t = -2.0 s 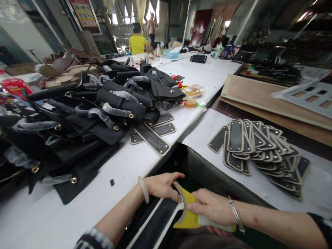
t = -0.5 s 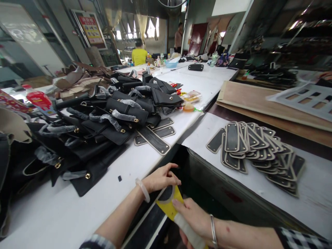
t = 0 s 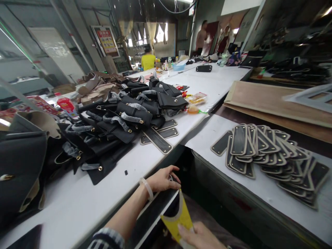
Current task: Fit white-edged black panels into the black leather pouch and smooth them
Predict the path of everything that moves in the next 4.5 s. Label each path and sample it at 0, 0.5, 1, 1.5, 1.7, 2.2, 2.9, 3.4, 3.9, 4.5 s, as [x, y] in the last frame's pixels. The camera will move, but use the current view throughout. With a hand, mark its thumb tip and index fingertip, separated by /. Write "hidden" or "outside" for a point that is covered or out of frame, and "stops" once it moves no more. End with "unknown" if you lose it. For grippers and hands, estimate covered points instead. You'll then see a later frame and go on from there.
yellow notched scraper: [181, 225] [187, 186] [186, 188] [187, 182] [192, 173] [178, 172] [176, 173] [178, 175] [179, 179] [182, 195]
black leather pouch with white-edged base: [154, 216] [153, 212] [156, 211] [157, 210] [158, 209] [159, 205] [160, 202] [161, 203] [160, 205] [153, 218]
left hand: [180, 188]/[180, 171] [168, 176]/[175, 177] [167, 177]/[175, 179] [167, 177]/[174, 181] [168, 178]/[173, 185] [167, 178]/[158, 164] [167, 178]/[171, 174] [167, 177]/[172, 178] stops
right hand: [176, 215]/[176, 235] [179, 182]/[175, 183] [178, 185]/[175, 179] [181, 175]/[179, 185] [185, 172]/[191, 185] [169, 163]/[178, 167] [163, 167]/[172, 166] [165, 168]/[173, 168] [166, 169]/[176, 171] [171, 179]/[183, 188]

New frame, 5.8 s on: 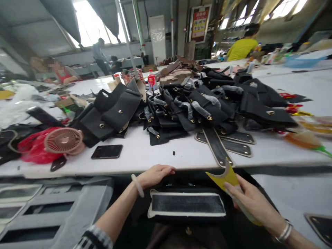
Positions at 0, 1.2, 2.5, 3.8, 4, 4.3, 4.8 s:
yellow notched scraper: [232, 185] [198, 192] [156, 185] [160, 188] [161, 189] [164, 195] [172, 199]
black leather pouch with white-edged base: [187, 205] [176, 206] [175, 201] [181, 203] [180, 203] [182, 208] [184, 211]
left hand: [174, 169]/[178, 173] [146, 196]/[150, 186] [147, 197]/[149, 186] [148, 201]/[150, 185] [148, 200]/[150, 185] [149, 201]/[154, 187] [147, 197]/[154, 188]
right hand: [223, 182]/[220, 177] [195, 195]/[200, 192] [142, 191]/[151, 180] [145, 191]/[156, 181] [145, 192]/[157, 183] [147, 193]/[161, 186] [156, 190]/[170, 192]

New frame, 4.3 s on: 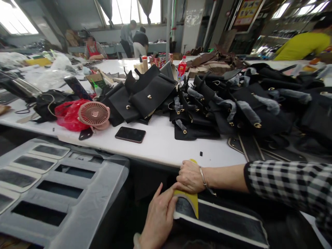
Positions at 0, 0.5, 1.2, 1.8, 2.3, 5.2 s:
yellow notched scraper: [190, 195] [200, 204] [196, 173] [196, 185] [196, 197] hidden
black leather pouch with white-edged base: [219, 220] [220, 223] [222, 219] [220, 220] [215, 221] [217, 213]
left hand: [177, 198]/[181, 184] [175, 193]/[180, 185] [178, 191]/[182, 188] [178, 190]/[182, 187] [176, 191]/[180, 186] [173, 173]/[185, 177]
right hand: [173, 188]/[184, 183] [183, 188]/[195, 194] [187, 175]/[190, 175] [194, 191]/[195, 193] [194, 202]/[196, 207] unknown

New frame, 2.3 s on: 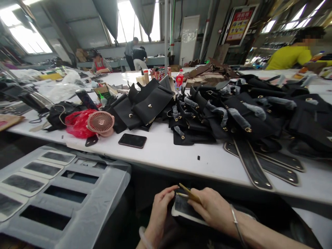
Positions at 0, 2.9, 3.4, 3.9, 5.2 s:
yellow notched scraper: [192, 196] hidden hidden hidden [219, 155]
black leather pouch with white-edged base: [210, 218] [212, 211] [216, 210] [221, 213] [216, 216]
left hand: [174, 191]/[178, 187] [171, 174]/[183, 179] [180, 176]/[190, 186] [186, 179]/[192, 188] [173, 197]/[174, 186]

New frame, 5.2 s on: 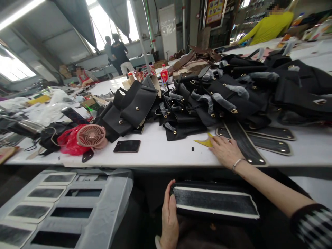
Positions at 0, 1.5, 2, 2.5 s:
black leather pouch with white-edged base: [214, 203] [209, 196] [208, 200] [204, 199]
right hand: [211, 147]/[208, 140] [252, 190]/[238, 181] [263, 193]/[244, 182] [257, 200]/[246, 183]

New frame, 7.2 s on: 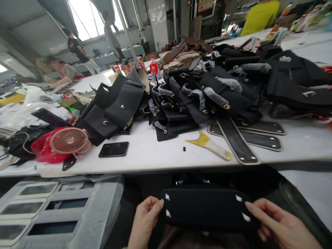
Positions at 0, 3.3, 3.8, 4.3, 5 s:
black leather pouch with white-edged base: [201, 186] [201, 186] [201, 186] [201, 186] [199, 220]

